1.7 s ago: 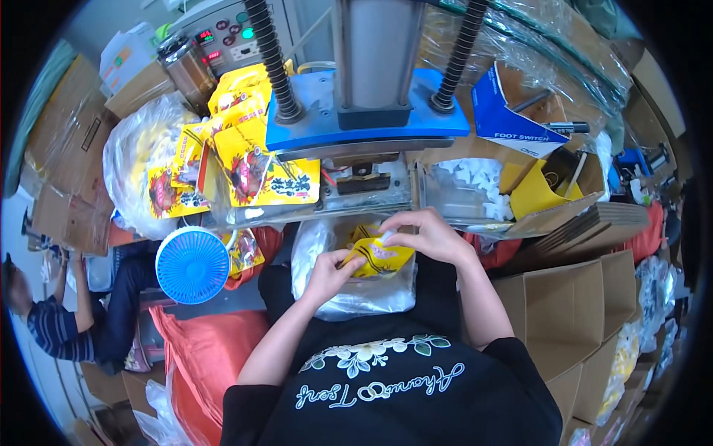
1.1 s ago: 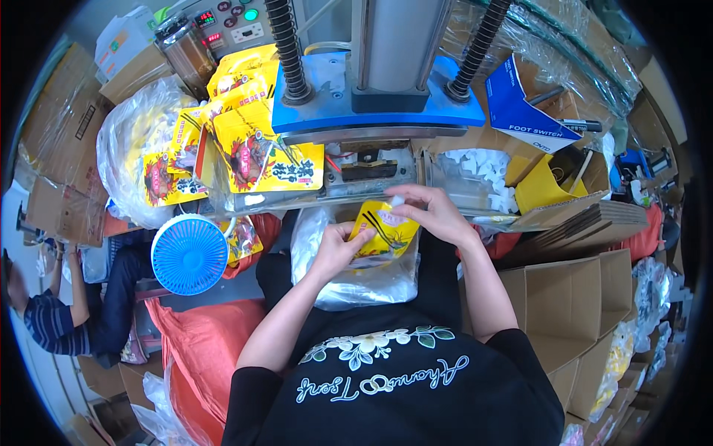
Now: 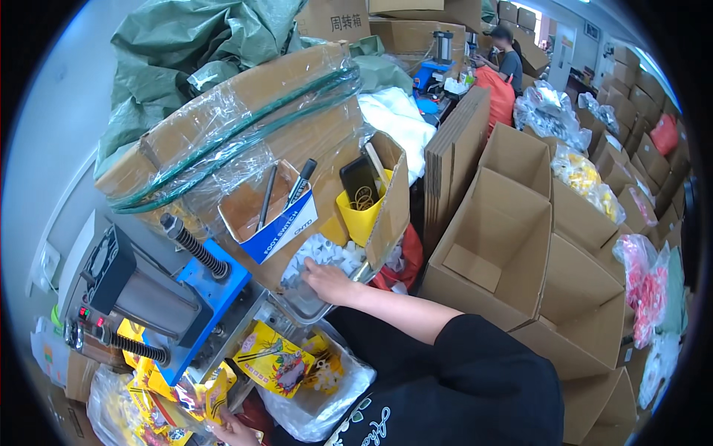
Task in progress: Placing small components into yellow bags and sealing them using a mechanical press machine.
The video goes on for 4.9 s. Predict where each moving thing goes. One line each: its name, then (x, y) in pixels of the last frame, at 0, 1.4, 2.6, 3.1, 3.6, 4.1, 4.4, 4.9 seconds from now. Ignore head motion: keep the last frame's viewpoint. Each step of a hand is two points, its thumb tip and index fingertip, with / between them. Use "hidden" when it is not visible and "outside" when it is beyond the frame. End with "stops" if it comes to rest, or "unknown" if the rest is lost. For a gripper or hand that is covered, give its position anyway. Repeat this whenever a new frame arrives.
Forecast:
yellow printed pouch: (212, 395) (222, 385) (299, 371) (287, 374) (276, 362) (276, 362) (276, 362) hidden
yellow printed pouch: hidden hidden (201, 387) (201, 387) (201, 387) (217, 386) (209, 383) (295, 380)
white plastic spout: hidden hidden (298, 349) (274, 338) hidden hidden hidden hidden
white plastic spout: hidden hidden hidden hidden hidden hidden (314, 284) (285, 361)
left hand: (225, 406)/(222, 403) (232, 372)/(227, 370) (289, 391)/(286, 381) (290, 371)/(297, 375) (254, 364)/(255, 356) (242, 401)/(222, 392) (224, 404)/(217, 401) (292, 390)/(294, 392)
right hand: (314, 283)/(309, 278) (326, 281)/(324, 275) (303, 358)/(297, 347) (297, 340)/(285, 321) (311, 291)/(308, 280) (308, 291)/(304, 285) (318, 291)/(307, 282) (288, 365)/(283, 354)

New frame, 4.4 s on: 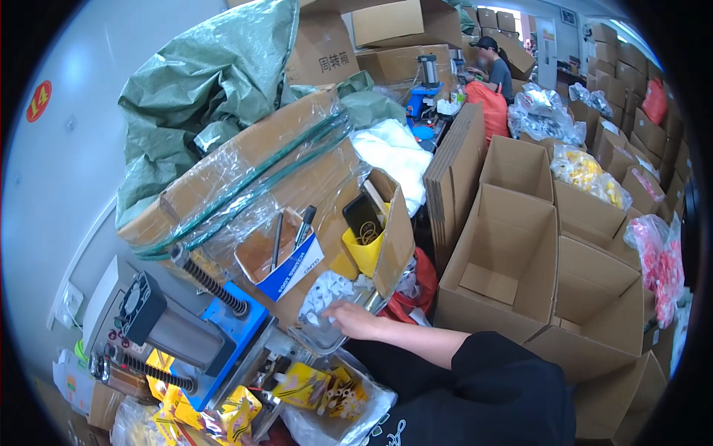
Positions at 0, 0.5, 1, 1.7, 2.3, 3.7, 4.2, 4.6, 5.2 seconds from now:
yellow printed pouch: (235, 414) (318, 407) (306, 396) (294, 387) hidden hidden hidden hidden hidden
yellow printed pouch: hidden (224, 418) (224, 418) (245, 416) (323, 404) hidden hidden hidden hidden
yellow printed pouch: hidden hidden hidden hidden hidden (295, 413) (299, 395) (281, 387) (281, 387)
yellow printed pouch: hidden hidden hidden hidden hidden (219, 412) (219, 412) (219, 410) (297, 410)
white plastic spout: (331, 319) (307, 391) (272, 368) hidden hidden hidden hidden hidden hidden
white plastic spout: hidden hidden hidden (303, 330) (310, 393) hidden hidden hidden hidden
white plastic spout: hidden hidden hidden hidden hidden (307, 377) (274, 364) hidden hidden
white plastic spout: hidden hidden hidden hidden hidden hidden hidden (313, 316) (303, 381)
left hand: (251, 434)/(244, 431) (316, 419)/(319, 420) (294, 396)/(300, 393) (264, 432)/(255, 429) (319, 414)/(320, 417) (312, 416)/(308, 414) (290, 390)/(300, 390) (259, 400)/(242, 399) (305, 418)/(300, 416)
right hand: (336, 325)/(325, 318) (310, 394)/(305, 385) (314, 353)/(308, 347) (316, 332)/(311, 326) (317, 390)/(304, 388) (308, 380)/(303, 371) (306, 337)/(299, 324) (313, 316)/(307, 309) (306, 382)/(300, 373)

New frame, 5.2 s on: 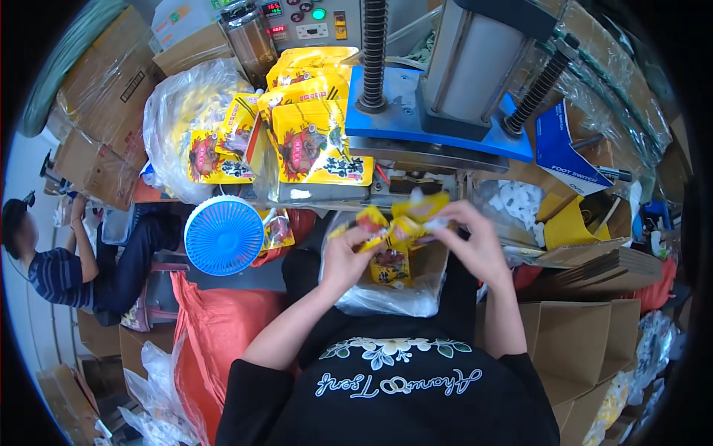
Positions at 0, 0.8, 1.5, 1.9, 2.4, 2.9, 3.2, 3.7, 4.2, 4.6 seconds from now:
yellow printed pouch: (381, 229) (416, 223) (418, 217) hidden hidden hidden hidden hidden hidden hidden
yellow printed pouch: (319, 145) (319, 145) (329, 182) (396, 255) (412, 217) (407, 220) (407, 220) hidden hidden hidden
yellow printed pouch: hidden hidden hidden (321, 149) (321, 149) (330, 156) (353, 210) (403, 245) (413, 221) (417, 216)
yellow printed pouch: hidden hidden hidden hidden hidden hidden (315, 142) (315, 142) (315, 142) (333, 184)
white plastic spout: (436, 225) (424, 176) hidden hidden hidden hidden hidden hidden hidden hidden
white plastic spout: hidden hidden (491, 207) (420, 241) hidden hidden hidden hidden hidden hidden
white plastic spout: hidden hidden hidden hidden hidden hidden (509, 205) (419, 227) hidden hidden
left hand: (378, 243)/(376, 236) (413, 217)/(412, 223) (328, 211)/(327, 202) (383, 259)/(382, 253) (404, 203)/(407, 211) (357, 208)/(341, 175) (363, 214)/(362, 207) (392, 249)/(390, 251) (403, 198)/(404, 203) (339, 216)/(337, 199)
right hand: (438, 230)/(442, 216) (473, 202)/(480, 183) (488, 212)/(488, 202) (425, 244)/(424, 231) (508, 218)/(514, 204) (503, 208)/(503, 197) (505, 210)/(507, 201) (423, 234)/(422, 219) (492, 213)/(493, 200) (485, 219)/(486, 212)

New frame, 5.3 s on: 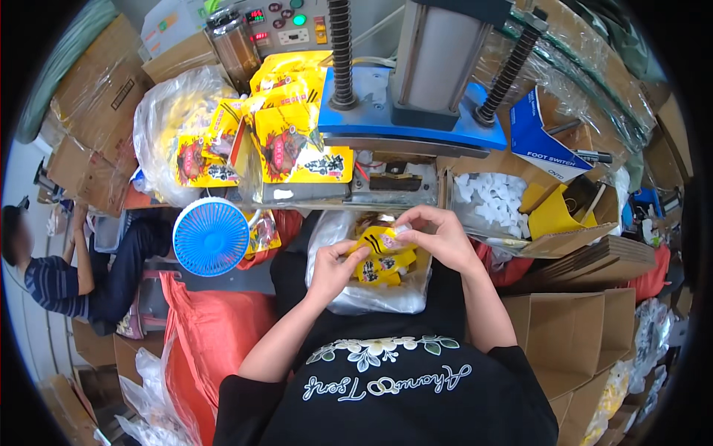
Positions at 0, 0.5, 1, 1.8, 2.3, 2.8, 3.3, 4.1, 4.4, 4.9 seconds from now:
yellow printed pouch: (379, 245) (396, 211) (397, 215) hidden hidden hidden hidden hidden hidden hidden
yellow printed pouch: (301, 145) (301, 145) (314, 187) (393, 239) (399, 231) (388, 214) (391, 211) (391, 211) hidden hidden
yellow printed pouch: hidden hidden hidden (299, 147) (299, 147) (299, 147) (325, 198) (353, 206) (383, 241) (392, 217)
white plastic spout: hidden hidden (473, 198) (413, 223) (418, 206) hidden hidden hidden hidden hidden
white plastic spout: hidden hidden hidden hidden hidden (455, 188) (441, 198) (429, 207) (399, 221) hidden
left hand: (367, 250)/(367, 248) (380, 194)/(385, 203) (313, 210)/(314, 193) (381, 248)/(381, 245) (391, 237)/(391, 241) (380, 200)/(378, 201) (326, 218)/(324, 207) (342, 222)/(338, 214) (375, 252)/(371, 255) (381, 192)/(387, 201)
right hand: (402, 237)/(399, 225) (466, 195)/(469, 183) (468, 200)/(469, 193) (412, 229)/(410, 220) (417, 215)/(415, 207) (453, 190)/(456, 184) (443, 200)/(443, 190) (432, 212)/(434, 199) (399, 229)/(399, 217) (480, 211)/(485, 201)

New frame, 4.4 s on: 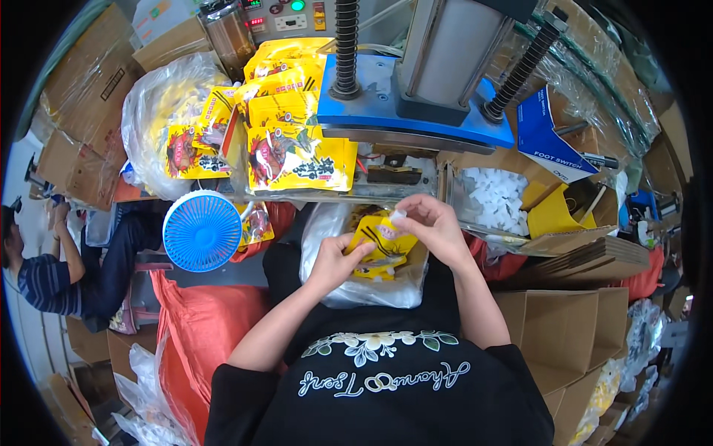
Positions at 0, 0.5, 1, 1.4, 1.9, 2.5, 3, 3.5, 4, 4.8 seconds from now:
yellow printed pouch: (381, 237) (390, 212) (395, 206) hidden hidden hidden hidden hidden hidden hidden
yellow printed pouch: (301, 158) (301, 158) (299, 176) (378, 247) (394, 209) (396, 208) hidden hidden hidden hidden
yellow printed pouch: hidden hidden hidden (302, 156) (302, 156) (308, 177) (380, 240) (393, 212) (396, 208) hidden
yellow printed pouch: hidden hidden hidden hidden hidden hidden (294, 137) (294, 137) (302, 170) (389, 220)
white plastic spout: hidden hidden (486, 198) (397, 234) hidden hidden hidden hidden hidden hidden
white plastic spout: hidden hidden hidden hidden hidden (471, 203) (399, 221) hidden hidden hidden
white plastic spout: hidden hidden hidden hidden hidden hidden hidden hidden (468, 187) (397, 166)
left hand: (372, 247)/(368, 250) (379, 186)/(384, 195) (295, 197)/(295, 191) (366, 255)/(363, 251) (389, 192)/(392, 198) (302, 202)/(304, 197) (371, 249)/(371, 250) (386, 194)/(390, 200) (302, 202)/(302, 192) (381, 201)/(384, 207)
right hand: (397, 225)/(397, 212) (479, 207)/(484, 196) (483, 202)/(485, 191) (401, 238)/(400, 223) (471, 215)/(475, 205) (471, 208)/(471, 198) (397, 230)/(394, 211) (466, 190)/(468, 175) (466, 191)/(467, 185) (467, 196)/(473, 180)

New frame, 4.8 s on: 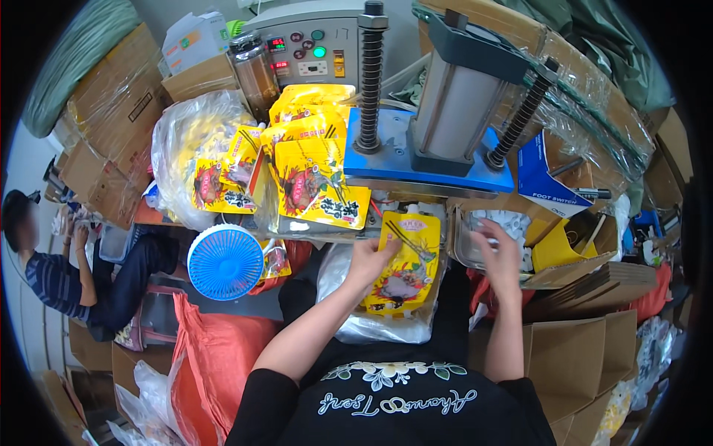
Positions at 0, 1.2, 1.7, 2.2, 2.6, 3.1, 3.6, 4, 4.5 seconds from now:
yellow printed pouch: (320, 184) (398, 282) (405, 251) (410, 250) hidden hidden hidden hidden hidden
yellow printed pouch: hidden (319, 178) (319, 178) (332, 216) (393, 282) (404, 247) (410, 245) hidden hidden
yellow printed pouch: hidden hidden hidden hidden (324, 198) (324, 198) (326, 216) (392, 281) (407, 249)
white plastic spout: hidden hidden (475, 240) (475, 235) (410, 269) hidden hidden hidden hidden
white plastic spout: hidden hidden hidden hidden hidden hidden (479, 239) (412, 268) hidden
left hand: (398, 241)/(400, 247) (381, 285)/(380, 282) (394, 230)/(398, 239) (322, 237)/(321, 231) (378, 288)/(374, 282) (397, 231)/(402, 238) (321, 243)/(324, 237) (379, 288)/(378, 285) (399, 231)/(404, 242)
right hand: (476, 237)/(482, 222) (416, 273)/(415, 260) (477, 241)/(479, 234) (475, 243)/(475, 229) (412, 274)/(407, 261) (484, 233)/(488, 223) (478, 243)/(481, 234) (417, 270)/(415, 257) (480, 231)/(483, 223)

